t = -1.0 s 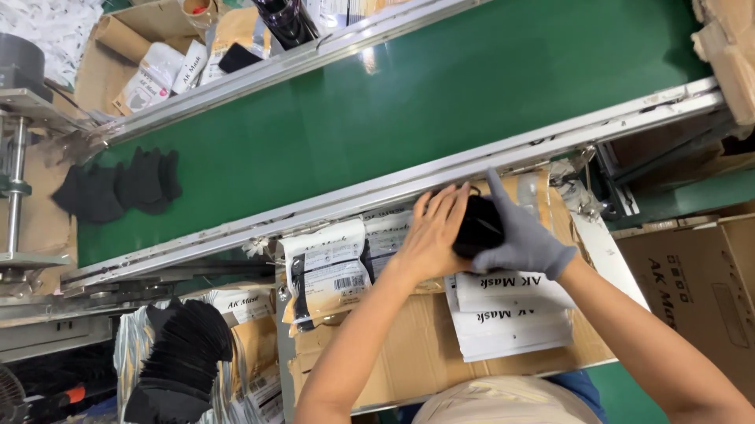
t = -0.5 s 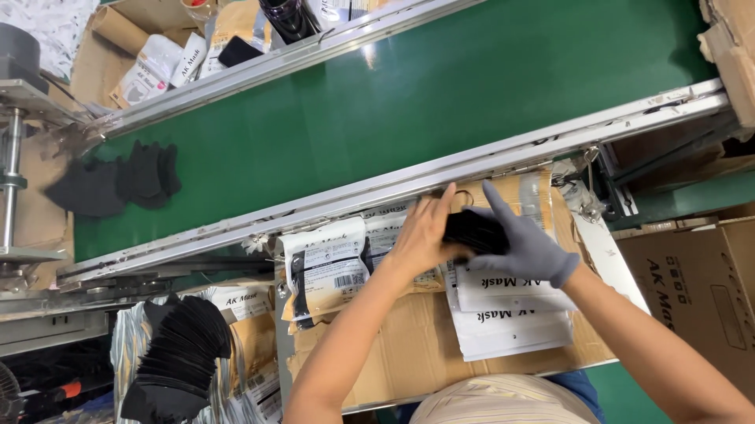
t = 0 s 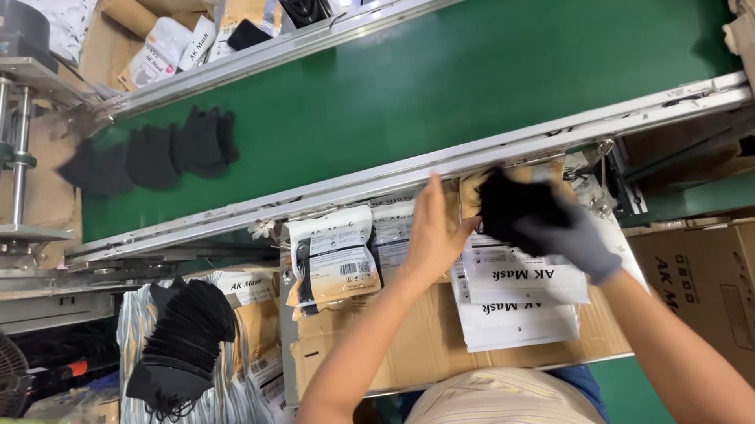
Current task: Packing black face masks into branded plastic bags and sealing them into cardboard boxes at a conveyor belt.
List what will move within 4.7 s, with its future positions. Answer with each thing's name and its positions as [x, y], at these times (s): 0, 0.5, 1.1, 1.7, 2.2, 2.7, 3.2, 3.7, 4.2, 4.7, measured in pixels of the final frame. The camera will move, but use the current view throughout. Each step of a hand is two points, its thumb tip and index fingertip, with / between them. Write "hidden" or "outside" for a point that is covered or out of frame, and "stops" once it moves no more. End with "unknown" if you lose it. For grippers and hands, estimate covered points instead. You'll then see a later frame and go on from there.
stack of black face masks: [519, 212] [580, 220] [536, 220] [564, 273] [570, 281] hidden hidden hidden hidden hidden
AK Mask plastic bag: [519, 250] [519, 250] [506, 246] [508, 251] [577, 277] [498, 320] [446, 270] [391, 231] [435, 231] [435, 231]
blue and black stamp: hidden hidden hidden hidden hidden hidden hidden outside outside [693, 367]
left hand: [473, 231]/[436, 179] [505, 283]/[501, 252] [509, 282]/[517, 258] [527, 261]/[533, 246] [553, 323]/[557, 286] [507, 295]/[517, 297] [405, 220]/[404, 212] [391, 257]/[379, 219] [443, 236]/[430, 187] outside
right hand: [531, 231]/[531, 199] [576, 234]/[579, 210] [552, 244]/[529, 199] [550, 284]/[544, 262] [543, 282]/[529, 277] [503, 325]/[500, 289] [507, 298]/[509, 299] outside outside [675, 367]/[668, 354]

